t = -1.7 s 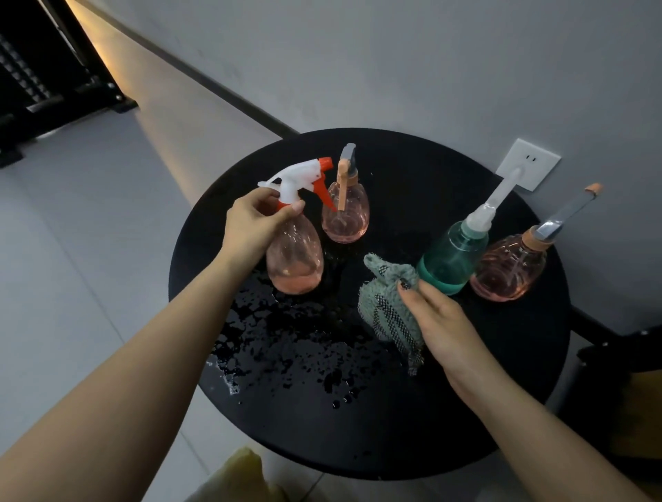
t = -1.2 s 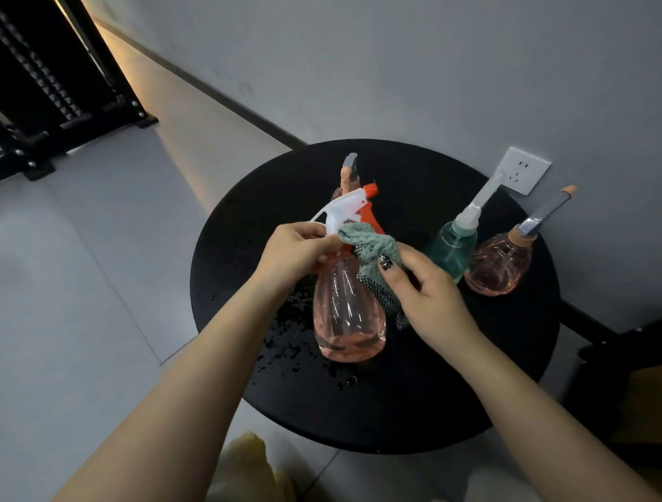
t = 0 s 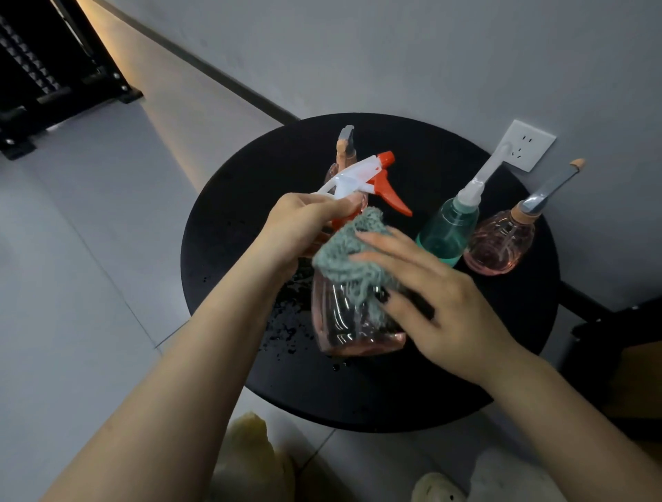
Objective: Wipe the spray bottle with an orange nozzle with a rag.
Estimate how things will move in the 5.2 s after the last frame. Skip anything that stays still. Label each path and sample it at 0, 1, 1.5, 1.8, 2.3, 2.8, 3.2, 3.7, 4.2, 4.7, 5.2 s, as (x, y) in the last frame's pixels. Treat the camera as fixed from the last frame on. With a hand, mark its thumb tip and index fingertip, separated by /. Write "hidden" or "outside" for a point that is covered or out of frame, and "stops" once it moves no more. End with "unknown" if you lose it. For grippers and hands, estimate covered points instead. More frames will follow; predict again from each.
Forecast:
pink spray bottle with white and orange nozzle: (357, 271) (362, 282) (348, 267) (360, 279) (361, 275) (342, 257) (364, 281) (362, 276) (352, 270) (359, 284) (357, 272)
green rag: (356, 260) (360, 254) (353, 294) (365, 258) (363, 259) (368, 316) (370, 253) (356, 298) (357, 311) (365, 252) (365, 274)
left hand: (363, 198)/(360, 222) (368, 212)/(363, 237) (360, 203)/(356, 225) (374, 213)/(368, 232) (373, 206)/(372, 229) (346, 190)/(348, 210) (375, 210)/(371, 232) (373, 211)/(366, 235) (363, 204)/(360, 227) (371, 209)/(370, 231) (360, 202)/(358, 230)
right hand: (377, 287)/(353, 242) (374, 265)/(362, 231) (370, 334)/(343, 295) (384, 284)/(371, 234) (382, 283)/(365, 238) (388, 348)/(362, 312) (384, 267)/(372, 225) (360, 334)/(336, 303) (369, 359)/(342, 330) (383, 271)/(369, 230) (386, 303)/(364, 260)

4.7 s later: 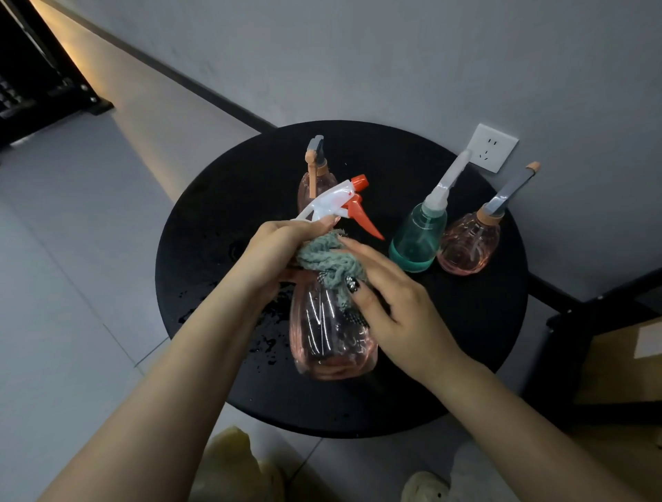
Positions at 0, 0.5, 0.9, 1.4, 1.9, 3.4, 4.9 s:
pink spray bottle with white and orange nozzle: (330, 293) (328, 281) (323, 280) (318, 266) (320, 261) (326, 285) (331, 285)
green rag: (332, 263) (332, 284) (329, 291) (352, 300) (341, 299) (339, 265) (336, 267)
left hand: (338, 219)/(339, 241) (327, 213)/(327, 240) (324, 211)/(327, 235) (308, 200)/(324, 217) (327, 206)/(327, 213) (333, 212)/(337, 230) (337, 216)/(342, 234)
right hand: (350, 280)/(336, 240) (355, 311)/(331, 271) (350, 321)/(331, 277) (344, 348)/(344, 265) (371, 338)/(333, 281) (351, 284)/(344, 234) (351, 276)/(339, 236)

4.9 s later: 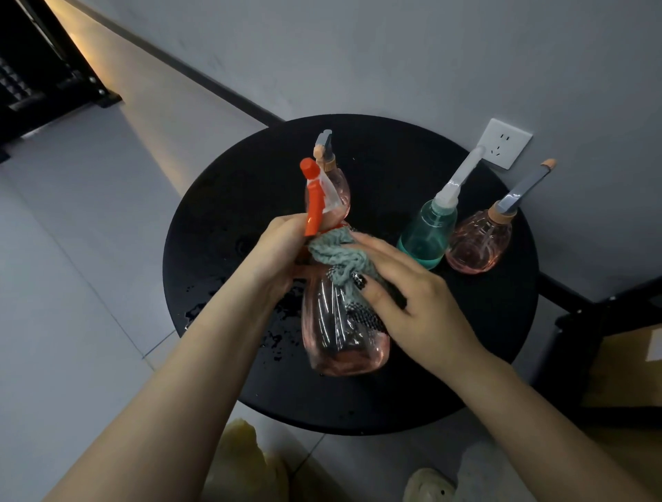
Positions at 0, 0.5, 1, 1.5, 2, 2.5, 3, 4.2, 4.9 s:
pink spray bottle with white and orange nozzle: (338, 284) (321, 266) (339, 280) (333, 269) (328, 269) (326, 257) (345, 248) (338, 258) (327, 254)
green rag: (344, 266) (335, 308) (339, 269) (339, 300) (338, 301) (358, 297) (364, 292) (356, 285) (349, 300)
left hand: (346, 214)/(350, 231) (324, 195)/(327, 215) (351, 206)/(351, 225) (339, 201)/(336, 225) (343, 205)/(340, 227) (330, 186)/(330, 197) (360, 204)/(353, 212) (349, 213)/(348, 222) (342, 211)/(341, 215)
right hand: (359, 276)/(348, 235) (345, 353)/(322, 325) (355, 292)/(339, 254) (345, 335)/(324, 304) (351, 337)/(328, 301) (362, 341)/(355, 274) (367, 319)/(357, 281) (372, 322)/(355, 268) (363, 339)/(345, 293)

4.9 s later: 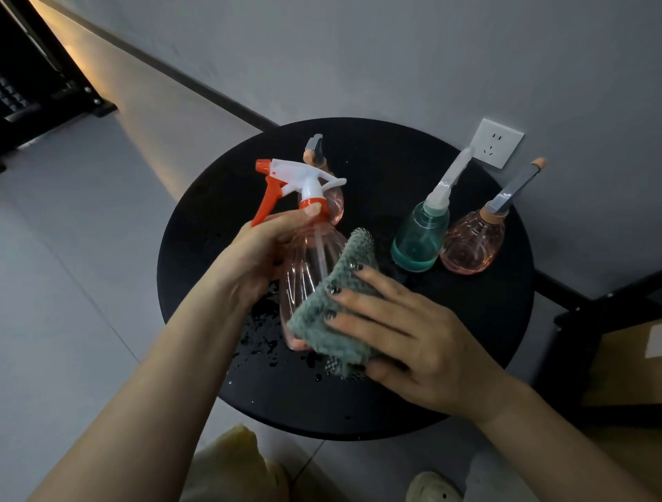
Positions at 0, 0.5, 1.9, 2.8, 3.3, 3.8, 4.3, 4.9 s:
pink spray bottle with white and orange nozzle: (317, 259) (322, 264) (325, 252) (325, 262) (335, 276) (340, 251) (398, 254) (480, 278)
green rag: (337, 305) (340, 276) (353, 298) (349, 274) (340, 248) (389, 287) (406, 344) (500, 326)
left hand: (330, 216)/(331, 219) (336, 218)/(335, 227) (336, 188)/(328, 195) (331, 197)/(332, 210) (333, 204)/(345, 217) (323, 182)/(338, 196) (411, 211)/(413, 200) (506, 265)/(509, 240)
right hand: (353, 344)/(333, 298) (356, 310)/(343, 254) (376, 314)/(342, 273) (362, 307)/(347, 243) (354, 268)/(337, 219) (398, 250)/(362, 250) (435, 291)/(397, 299) (512, 294)/(496, 287)

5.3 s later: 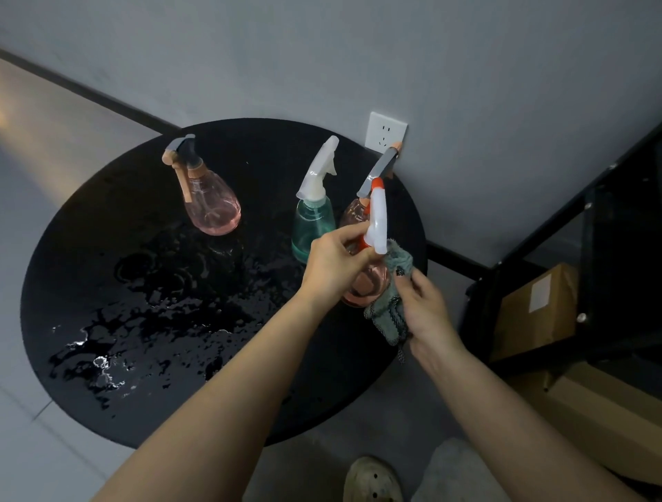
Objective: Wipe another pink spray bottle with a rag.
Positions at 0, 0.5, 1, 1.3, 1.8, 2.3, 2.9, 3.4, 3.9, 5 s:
pink spray bottle with gray and peach nozzle: (208, 193) (208, 193) (208, 193) (205, 194) (204, 229) (188, 285) (166, 303) (172, 314) (180, 325) (179, 325)
green rag: (391, 297) (346, 326) (280, 288) (271, 286) (254, 250) (152, 239) (132, 339) (126, 308) (128, 301) (140, 311)
left hand: (383, 250)/(378, 225) (272, 232)/(261, 221) (208, 161)/(186, 154) (186, 149)/(181, 152) (178, 160)/(172, 168) (144, 193)/(145, 210) (117, 215)/(116, 233) (131, 222)/(126, 242) (147, 229)/(144, 248) (154, 231)/(150, 250)
right hand: (394, 272)/(384, 260) (342, 312)/(343, 278) (280, 292)/(272, 259) (270, 292)/(262, 260) (250, 251)/(249, 217) (170, 256)/(152, 212) (149, 390)/(124, 365) (145, 346)/(125, 305) (149, 331)/(128, 291) (144, 353)/(133, 323)

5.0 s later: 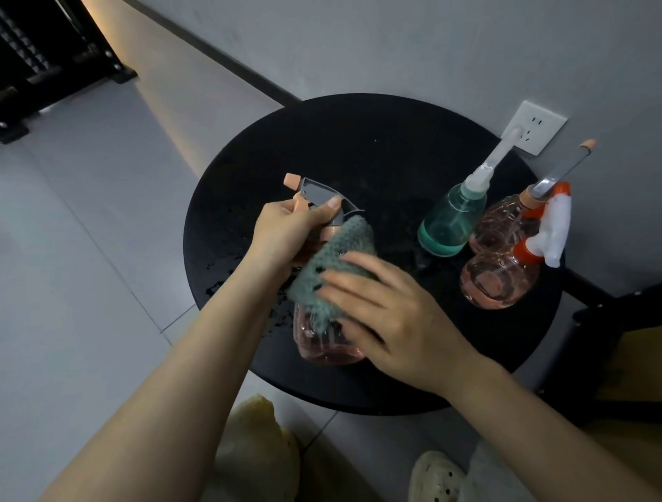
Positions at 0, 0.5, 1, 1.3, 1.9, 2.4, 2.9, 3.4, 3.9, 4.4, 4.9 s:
pink spray bottle with gray and peach nozzle: (331, 288) (335, 280) (311, 263) (338, 277) (324, 270) (336, 277) (343, 279) (339, 252) (356, 254) (347, 249) (360, 269)
green rag: (333, 271) (334, 264) (335, 305) (342, 262) (336, 300) (340, 272) (341, 261) (395, 270) (406, 273) (381, 280) (374, 256)
left hand: (341, 199)/(331, 216) (340, 191)/(331, 209) (308, 177)/(301, 193) (336, 190)/(331, 204) (325, 183)/(319, 198) (341, 191)/(335, 205) (343, 191)/(339, 203) (319, 161)/(322, 179) (347, 164)/(304, 179) (352, 178)/(330, 181) (371, 192)/(355, 201)
right hand: (337, 310)/(322, 280) (341, 297)/(324, 262) (354, 342)/(333, 310) (362, 287)/(346, 247) (342, 341)/(322, 316) (344, 310)/(329, 273) (356, 283)/(340, 244) (356, 344)/(372, 251) (364, 321)/(391, 242) (375, 313)/(376, 245) (377, 265)/(361, 211)

